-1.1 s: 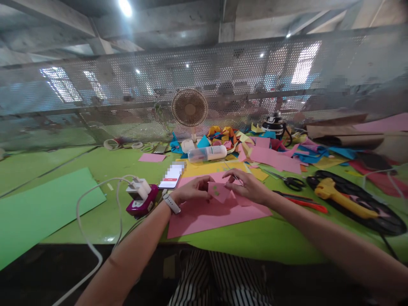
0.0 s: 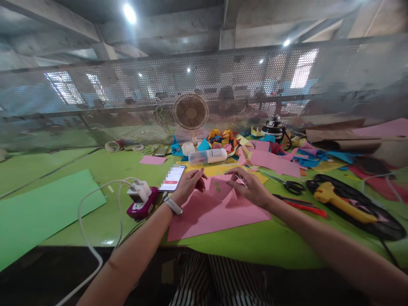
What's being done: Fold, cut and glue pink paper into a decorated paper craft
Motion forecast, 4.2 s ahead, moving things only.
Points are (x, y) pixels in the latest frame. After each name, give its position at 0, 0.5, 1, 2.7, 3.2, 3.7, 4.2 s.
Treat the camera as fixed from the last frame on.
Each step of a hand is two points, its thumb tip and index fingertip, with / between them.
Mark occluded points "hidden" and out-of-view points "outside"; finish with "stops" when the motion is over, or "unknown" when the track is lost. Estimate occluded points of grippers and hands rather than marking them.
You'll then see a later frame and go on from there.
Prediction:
small folded pink paper piece: (218, 189) (222, 181) (224, 180) (209, 165) (212, 167) stops
metal tweezers: (241, 179) (243, 176) (244, 173) (232, 206) stops
yellow hot glue gun: (339, 201) (339, 201) (339, 201) hidden (295, 169) (223, 181) (224, 180)
left hand: (205, 171)/(207, 179) (218, 182)/(213, 169) (218, 185)/(215, 168) (197, 170)/(194, 169) (199, 171)/(197, 169) (201, 171)/(199, 169) (202, 171)/(202, 169)
right hand: (230, 183)/(227, 175) (232, 177)/(230, 169) (232, 175)/(231, 168) unknown

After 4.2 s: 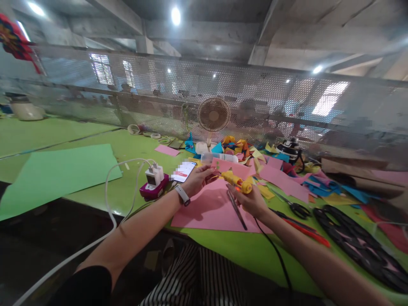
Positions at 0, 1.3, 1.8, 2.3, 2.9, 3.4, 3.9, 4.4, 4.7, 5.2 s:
small folded pink paper piece: (228, 167) (228, 167) (221, 166) (220, 162) (218, 159) (218, 160) (218, 160) (220, 164) stops
metal tweezers: (237, 209) (237, 209) (237, 209) (237, 209) (243, 208) (266, 164) (253, 167) (254, 172) (254, 172) (257, 169)
yellow hot glue gun: (238, 182) (238, 182) (299, 193) (340, 228) (347, 234) stops
left hand: (215, 170)/(215, 168) (215, 170)/(215, 167) (209, 164)/(209, 163) (207, 161)/(205, 163) (204, 160)/(203, 162) (204, 160)/(202, 163) (205, 161)/(203, 163) (207, 164)/(206, 165) stops
right hand: (230, 189)/(234, 196) (229, 189)/(233, 194) (291, 200)/(301, 203) (335, 230)/(339, 222) (239, 203)/(230, 196) (261, 176)/(254, 172) (246, 166)/(243, 170) (246, 174)/(246, 173) (246, 174)/(246, 174) (248, 171)/(248, 173)

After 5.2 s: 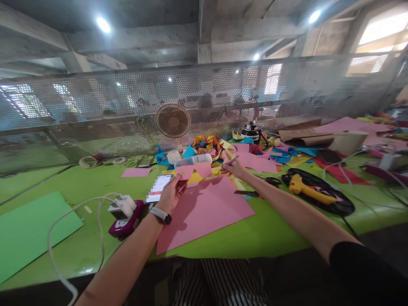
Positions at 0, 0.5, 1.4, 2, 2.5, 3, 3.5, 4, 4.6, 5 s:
small folded pink paper piece: (194, 171) (195, 169) (205, 177) (205, 178) (205, 178) (205, 178) (211, 182) (208, 182) (205, 186) (200, 179)
metal tweezers: (229, 162) (233, 157) (219, 166) (219, 167) (219, 166) (219, 167) (220, 161) (216, 178) (213, 182) (217, 162)
left hand: (180, 176)/(180, 176) (183, 177)/(182, 177) (194, 180)/(197, 182) (195, 180)/(198, 182) (195, 181)/(198, 181) (198, 184)/(200, 181) (201, 187)/(203, 184) (203, 187)/(203, 182) (202, 186)/(202, 180) (189, 178)/(188, 175)
right hand: (222, 167)/(223, 169) (225, 157)/(226, 160) (210, 169)/(212, 167) (211, 170)/(214, 167) (212, 169)/(215, 166) (210, 170)/(215, 167) (215, 165)/(211, 163) (210, 176)/(209, 171) (207, 182)/(205, 176) (214, 171)/(216, 164)

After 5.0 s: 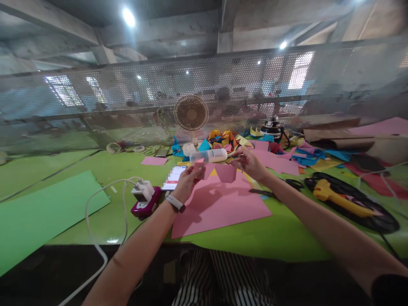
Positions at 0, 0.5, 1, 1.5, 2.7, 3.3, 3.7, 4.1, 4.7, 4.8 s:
small folded pink paper piece: (215, 172) (213, 164) (195, 169) (196, 168) (195, 168) (198, 168) stops
metal tweezers: (235, 156) (234, 155) (244, 181) (242, 207) stops
yellow hot glue gun: (337, 198) (337, 198) (337, 198) hidden hidden (244, 167) (226, 174) stops
left hand: (205, 169)/(204, 166) (206, 170)/(210, 171) (203, 170)/(203, 170) (204, 169)/(202, 169) (205, 170)/(204, 170) (206, 171)/(206, 172) (209, 173)/(210, 172) stops
right hand: (231, 165)/(232, 158) (230, 162)/(232, 157) (242, 180)/(235, 183) (268, 186)/(255, 180) unknown

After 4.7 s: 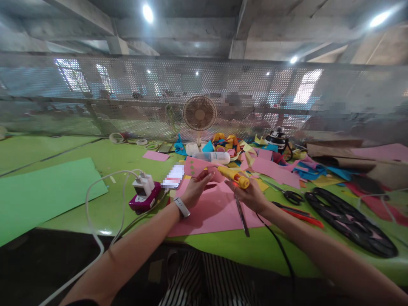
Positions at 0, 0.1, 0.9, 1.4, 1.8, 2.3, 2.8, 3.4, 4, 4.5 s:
metal tweezers: (242, 215) (242, 215) (242, 215) (242, 215) (242, 215) (242, 215) (242, 215) (242, 215) (242, 215) (236, 207)
yellow hot glue gun: (234, 177) (234, 177) (235, 177) (249, 177) (319, 200) (312, 186) (322, 195) (284, 188) (272, 168) (272, 168)
black round plastic reel tray: (351, 222) (351, 222) (351, 222) (351, 222) (351, 222) (351, 222) (322, 210) (284, 194) (280, 188) (280, 188)
orange utility knife: (299, 215) (299, 215) (299, 215) (299, 215) (299, 215) (299, 215) (299, 215) (277, 208) (272, 200) (272, 200)
left hand: (214, 176)/(215, 174) (214, 176)/(215, 174) (214, 175)/(216, 171) (210, 172)/(209, 173) (208, 171)/(206, 172) (208, 169)/(206, 171) (211, 171)/(208, 173) (210, 171)/(208, 173) (205, 168)/(203, 171) (206, 167)/(205, 172)
right hand: (229, 184)/(230, 184) (229, 184)/(229, 183) (229, 183)/(228, 182) (243, 186)/(250, 182) (313, 205)/(322, 203) (305, 196)/(311, 192) (309, 199)/(314, 201) (283, 203)/(289, 196) (244, 198)/(238, 197) (244, 205)/(238, 204)

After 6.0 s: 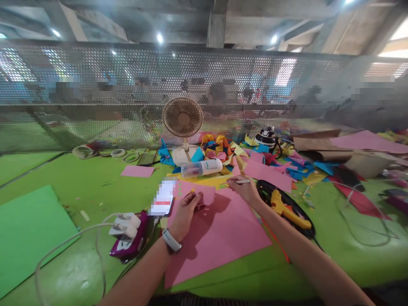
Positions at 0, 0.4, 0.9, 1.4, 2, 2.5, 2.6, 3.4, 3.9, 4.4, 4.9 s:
metal tweezers: (237, 182) (231, 184) (229, 184) (231, 180) (234, 181) (230, 192) (226, 195) (226, 199) (229, 194) stops
right hand: (229, 181)/(228, 183) (223, 185)/(223, 185) (222, 185)/(221, 185) (226, 181)/(225, 180) (228, 180)/(226, 180) (222, 192)/(220, 190) (219, 197)/(215, 196) (219, 202)/(214, 197) (222, 193)/(220, 193) (222, 192)/(220, 192) (223, 191)/(222, 188)

